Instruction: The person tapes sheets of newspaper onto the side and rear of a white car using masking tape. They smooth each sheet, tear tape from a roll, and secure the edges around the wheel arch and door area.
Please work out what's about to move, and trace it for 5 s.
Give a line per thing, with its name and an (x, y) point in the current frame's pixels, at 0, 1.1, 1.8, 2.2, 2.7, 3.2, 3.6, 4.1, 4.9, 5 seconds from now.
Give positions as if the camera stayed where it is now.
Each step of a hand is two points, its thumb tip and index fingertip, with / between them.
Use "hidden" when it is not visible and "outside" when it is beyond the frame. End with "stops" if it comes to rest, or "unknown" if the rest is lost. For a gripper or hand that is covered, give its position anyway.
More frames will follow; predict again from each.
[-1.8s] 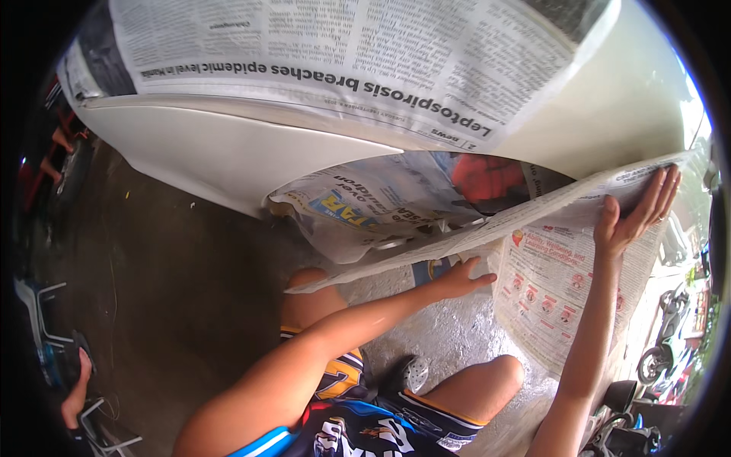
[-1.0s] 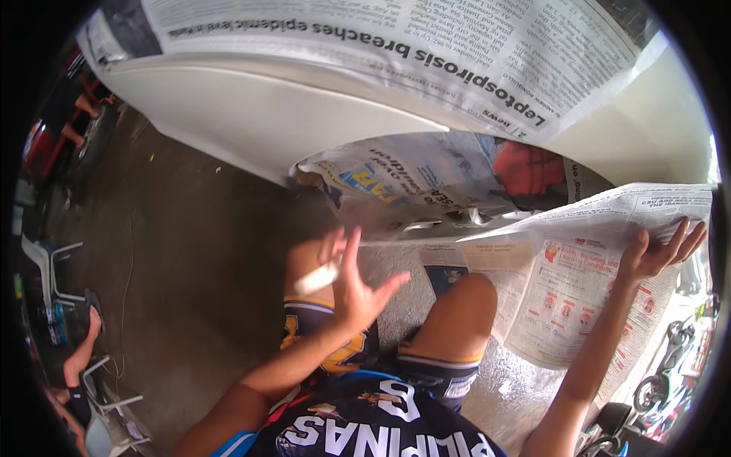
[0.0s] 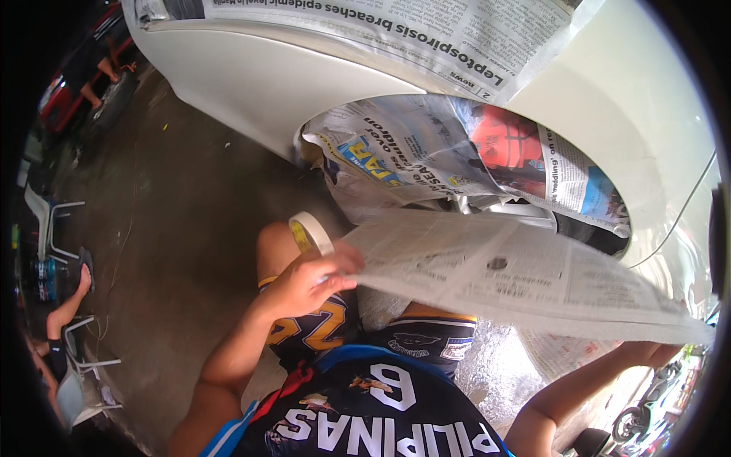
newspaper sheet with orange picture and red ad: (503, 274) (529, 220) (519, 205) (522, 211) (514, 209) (514, 216) (507, 211) (509, 225) (517, 231) (519, 230)
roll of masking tape: (310, 234) (297, 173) (294, 178) (294, 180) (284, 186) (282, 186) (254, 210) (254, 179) (248, 162) (244, 160)
left hand: (354, 283)/(352, 279) (356, 157)/(348, 155) (348, 158)/(338, 159) (345, 156)/(337, 157) (334, 166)/(326, 163) (330, 165)/(323, 166) (305, 184)/(298, 183) (322, 148)/(315, 148) (357, 129)/(347, 125) (354, 129)/(343, 126)
right hand: (675, 314)/(682, 304) (662, 221)/(665, 226) (649, 177)/(672, 174) (641, 167)/(655, 155) (635, 144)/(643, 133) (631, 143)/(645, 136) (638, 181)/(668, 168) (610, 267)/(618, 265) (641, 276)/(647, 274) (643, 276)/(648, 273)

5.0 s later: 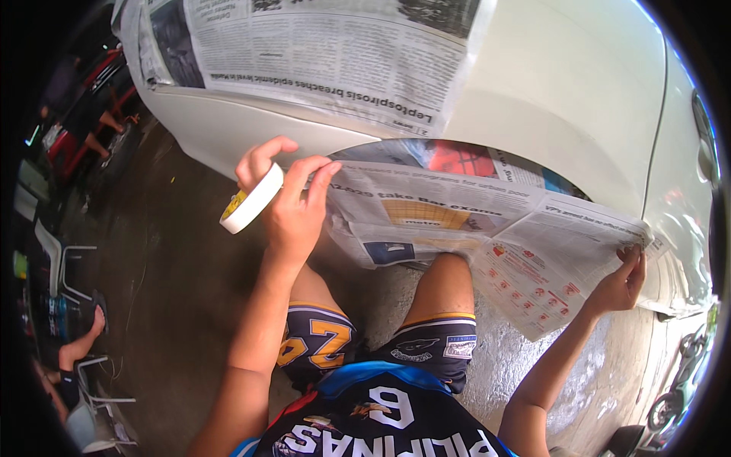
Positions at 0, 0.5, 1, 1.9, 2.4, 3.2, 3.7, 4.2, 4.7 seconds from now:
newspaper sheet with orange picture and red ad: (489, 232) (487, 237) (503, 232) (493, 229) (505, 245) (504, 237) (492, 235) (490, 226) (488, 222)
roll of masking tape: (251, 199) (262, 181) (292, 187) (354, 245) (336, 222) (494, 245) (452, 241) (458, 227) (465, 219)
left hand: (335, 169)/(325, 167) (352, 158)/(338, 153) (373, 160)/(361, 158) (415, 232)/(418, 204) (400, 214)/(392, 178) (501, 272)/(506, 210) (465, 238)/(463, 219) (480, 175)/(468, 184) (478, 163)/(468, 179)
right hand: (633, 250)/(638, 247) (642, 250)/(646, 249) (599, 249)/(629, 250) (515, 212)/(536, 194) (547, 213)/(556, 207) (509, 257)/(511, 251) (499, 215)/(508, 215) (514, 177)/(524, 175) (509, 166)/(524, 164)

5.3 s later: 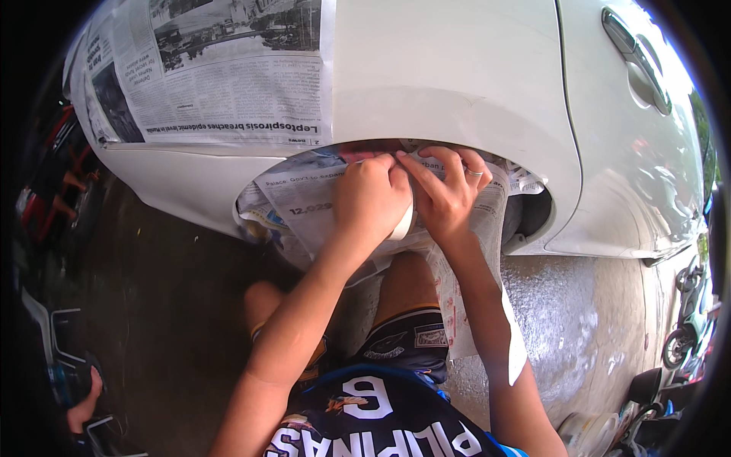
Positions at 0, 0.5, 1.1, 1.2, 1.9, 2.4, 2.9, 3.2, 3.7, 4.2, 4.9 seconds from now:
newspaper sheet with orange picture and red ad: (413, 223) (407, 225) (409, 225) (407, 225) (415, 226) (417, 226) (420, 226) (411, 230) (422, 214) (460, 233) (487, 232)
roll of masking tape: (401, 219) (416, 220) (383, 228) (379, 219) hidden hidden hidden (382, 198) (387, 222) (489, 242) (546, 222)
left hand: (397, 163)/(393, 168) (392, 171)/(406, 177) (376, 200)/(385, 193) (377, 198)/(381, 184) (398, 168)/(393, 151) (400, 155)/(397, 158) (394, 168)/(385, 158) (378, 179)/(376, 171) (392, 240)/(391, 210) (483, 266)/(491, 239) (545, 243)/(537, 234)
right hand: (421, 172)/(404, 156) (414, 171)/(411, 161) (418, 162)/(411, 149) (426, 166)/(411, 151) (424, 164)/(410, 151) (419, 157)/(417, 143) (427, 168)/(412, 151) (425, 170)/(409, 152) (441, 236)/(432, 215) (549, 227)/(549, 213) (558, 223)/(555, 211)

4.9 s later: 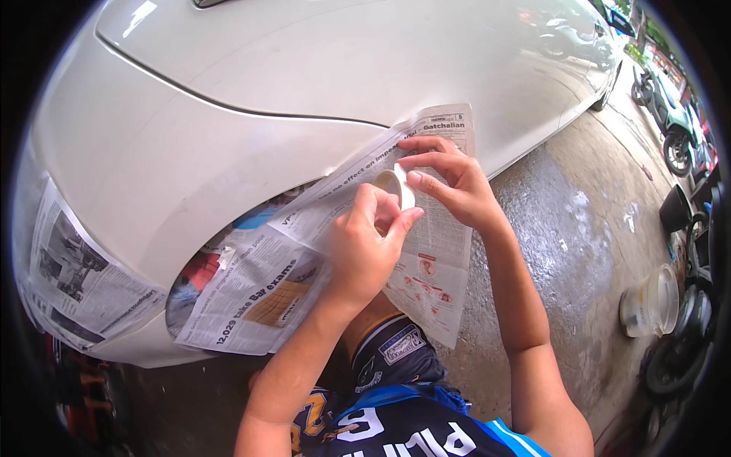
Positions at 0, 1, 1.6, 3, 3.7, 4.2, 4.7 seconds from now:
newspaper sheet with orange picture and red ad: (337, 251) (331, 261) (326, 259) (243, 330) (280, 297) (287, 290) (297, 283)
roll of masking tape: (394, 192) (388, 210) (429, 205) (229, 378) hidden hidden hidden
left hand: (412, 211)/(391, 213) (372, 163)/(366, 185) (394, 163)/(408, 182) (253, 389)/(213, 368) (198, 308)/(215, 323) (192, 303)/(210, 317) (193, 304)/(210, 316)
right hand: (410, 182)/(403, 169) (394, 127)/(404, 117) (395, 137)/(430, 100) (230, 344)/(229, 342) (203, 289)/(195, 287) (199, 285)/(191, 278) (197, 279)/(201, 270)

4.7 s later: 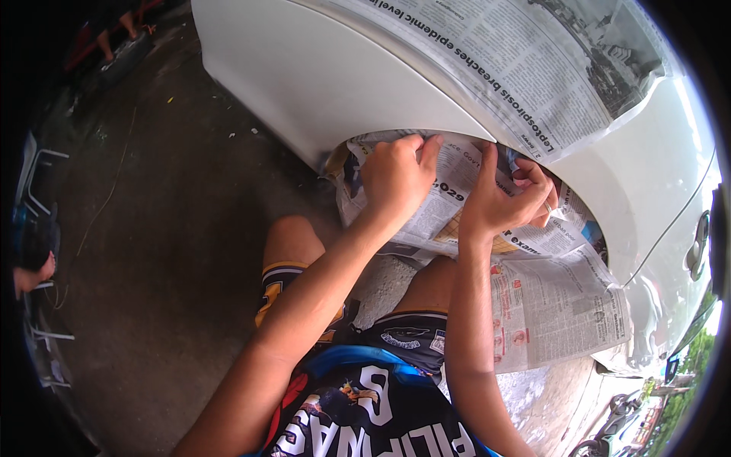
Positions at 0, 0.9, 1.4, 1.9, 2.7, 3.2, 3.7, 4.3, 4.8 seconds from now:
roll of masking tape: hidden hidden (378, 161) (368, 168) (352, 181) (386, 249) (373, 275) (384, 278) hidden
left hand: (438, 138)/(420, 160) (419, 156)/(416, 156) (390, 149)/(391, 149) (422, 158)/(417, 147) (365, 176)/(362, 162) (390, 263)/(391, 233) (380, 284)/(378, 257) (387, 291)/(391, 264) (367, 235)/(364, 239)
right hand: (482, 145)/(515, 163) (439, 167)/(432, 149) (444, 165)/(435, 148) (444, 165)/(430, 143) (440, 187)/(427, 160) (398, 254)/(400, 242) (389, 276)/(390, 271) (398, 272)/(399, 269) (392, 238)/(395, 236)

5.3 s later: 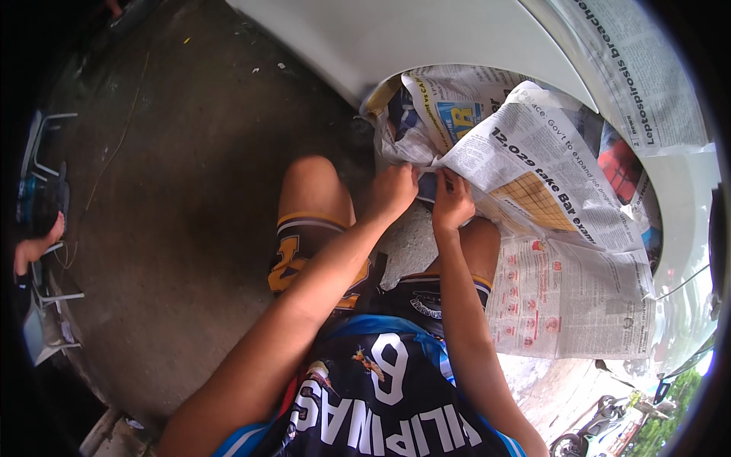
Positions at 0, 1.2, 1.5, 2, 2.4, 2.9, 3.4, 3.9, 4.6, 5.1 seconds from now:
roll of masking tape: hidden hidden hidden hidden hidden (408, 219) hidden hidden (548, 291) hidden
left hand: (417, 169)/(409, 174) (418, 167)/(408, 174) (414, 164)/(412, 168) (384, 177)/(388, 178) (391, 192)/(383, 186) (413, 224)/(410, 195) (520, 290)/(511, 286) (562, 292)/(554, 284) (565, 289)/(561, 278) (560, 281)/(551, 277)
right hand: (440, 171)/(447, 172) (426, 166)/(437, 177) (426, 163)/(437, 173) (422, 163)/(431, 173) (416, 173)/(422, 180) (419, 211)/(420, 207) (528, 296)/(529, 295) (565, 291)/(565, 287) (571, 282)/(567, 279) (575, 290)/(571, 286)

